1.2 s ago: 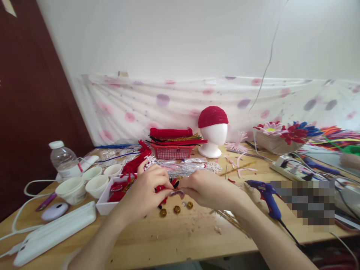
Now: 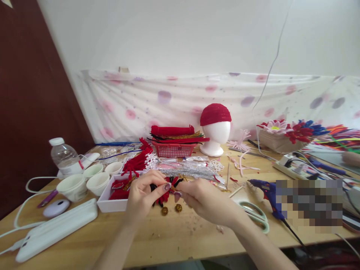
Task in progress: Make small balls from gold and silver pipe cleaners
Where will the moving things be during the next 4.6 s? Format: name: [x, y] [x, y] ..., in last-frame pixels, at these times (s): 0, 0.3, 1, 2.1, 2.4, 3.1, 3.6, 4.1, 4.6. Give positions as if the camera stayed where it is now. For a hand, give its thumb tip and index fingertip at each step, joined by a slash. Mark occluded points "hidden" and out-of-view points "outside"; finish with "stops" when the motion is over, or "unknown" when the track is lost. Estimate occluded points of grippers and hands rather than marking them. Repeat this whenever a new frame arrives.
gold pipe cleaner: [173, 188] [178, 185] [175, 188] [176, 182] [178, 186] [187, 203] [184, 194] [185, 199] [181, 186]
left hand: [171, 186]/[167, 191] [177, 184]/[179, 186] [177, 184]/[173, 191] [173, 180]/[170, 181] [174, 186]/[172, 187] [185, 207]/[184, 208] [184, 193]/[182, 193] [184, 199]/[184, 206] [177, 185]/[178, 192]
right hand: [182, 195]/[177, 206] [184, 195]/[180, 205] [179, 195]/[178, 208] [183, 188]/[176, 180] [187, 190]/[176, 184] [192, 200]/[183, 204] [189, 198]/[184, 192] [190, 201]/[183, 200] [185, 195]/[180, 186]

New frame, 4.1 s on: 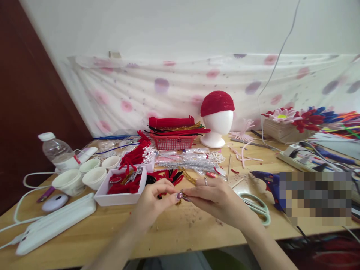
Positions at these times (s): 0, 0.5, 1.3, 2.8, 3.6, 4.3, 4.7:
gold pipe cleaner: [182, 194] [178, 180] [181, 190] [181, 182] [176, 188] [183, 185] [184, 182]
left hand: [181, 194]/[182, 201] [174, 180]/[175, 186] [175, 189]/[175, 193] [175, 178]/[176, 189] [167, 188]/[171, 191] [180, 187]/[177, 196] [183, 182]/[177, 191]
right hand: [188, 196]/[180, 195] [182, 190]/[177, 180] [186, 190]/[178, 192] [186, 184]/[182, 192] [180, 190]/[175, 196] [189, 187]/[187, 197] [187, 183]/[188, 192]

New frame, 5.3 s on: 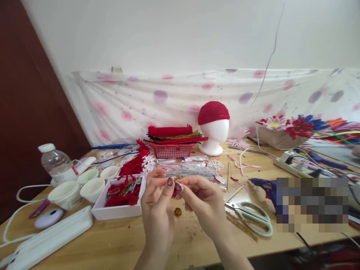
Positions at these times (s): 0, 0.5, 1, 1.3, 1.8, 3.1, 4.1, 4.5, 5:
gold pipe cleaner: [175, 182] [176, 187] [179, 187] [178, 183] [177, 187] [181, 203] [186, 214] [184, 206] [184, 198]
left hand: [172, 178]/[170, 187] [171, 185]/[176, 191] [175, 185]/[169, 200] [172, 177]/[167, 190] [172, 182]/[175, 199] [175, 201]/[179, 210] [184, 209]/[182, 220] [185, 198]/[182, 211] [181, 186]/[182, 197]
right hand: [176, 184]/[176, 188] [181, 189]/[179, 193] [176, 196]/[181, 196] [177, 185]/[179, 192] [179, 187]/[177, 195] [183, 201]/[185, 209] [185, 221]/[193, 217] [183, 206]/[188, 209] [185, 197]/[188, 206]

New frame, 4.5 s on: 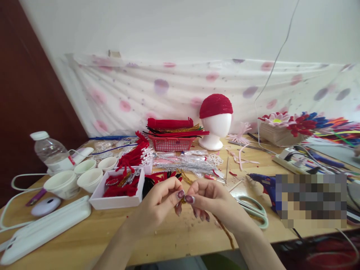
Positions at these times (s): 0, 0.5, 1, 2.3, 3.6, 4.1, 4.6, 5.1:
gold pipe cleaner: [184, 199] [185, 191] [189, 203] [185, 194] [182, 197] [188, 211] [190, 199] [182, 199]
left hand: [186, 191]/[182, 203] [182, 179]/[183, 190] [190, 189]/[186, 208] [187, 183]/[181, 200] [180, 188]/[177, 209] [191, 198]/[178, 215] [182, 194]/[182, 214] [182, 185]/[176, 204]
right hand: [184, 199]/[188, 202] [186, 190]/[189, 199] [190, 203]/[196, 209] [187, 191]/[191, 203] [183, 197]/[183, 208] [188, 205]/[194, 212] [193, 200]/[191, 211] [185, 194]/[186, 204]

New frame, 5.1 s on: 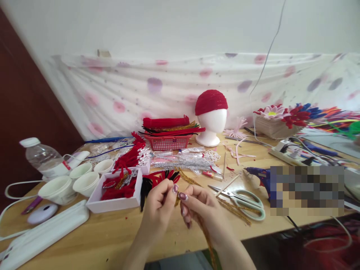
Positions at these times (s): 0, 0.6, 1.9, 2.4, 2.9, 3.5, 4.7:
gold pipe cleaner: [178, 197] [181, 203] [178, 200] [173, 195] [177, 200] [175, 204] [180, 204]
left hand: [177, 184]/[172, 202] [181, 192]/[176, 209] [175, 191]/[173, 211] [171, 182]/[168, 199] [177, 186]/[171, 202] [173, 188]/[171, 207] [179, 194]/[172, 211]
right hand: [179, 193]/[182, 202] [183, 197]/[187, 204] [180, 195]/[183, 206] [174, 189]/[176, 201] [177, 192]/[183, 201] [179, 199]/[184, 209] [181, 200]/[185, 208]

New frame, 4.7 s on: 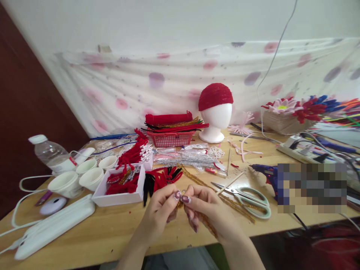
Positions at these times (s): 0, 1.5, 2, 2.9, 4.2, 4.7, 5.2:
gold pipe cleaner: [181, 200] [178, 203] [177, 215] [177, 201] [183, 206] [181, 196] [184, 209]
left hand: [180, 190]/[173, 207] [177, 197]/[169, 214] [177, 200]/[171, 218] [177, 190]/[173, 207] [182, 199]/[177, 221] [177, 191]/[180, 210] [184, 202]/[176, 221]
right hand: [182, 196]/[186, 205] [179, 198]/[185, 206] [177, 209]/[183, 214] [179, 194]/[185, 202] [183, 200]/[189, 208] [183, 190]/[186, 200] [182, 201]/[188, 204]

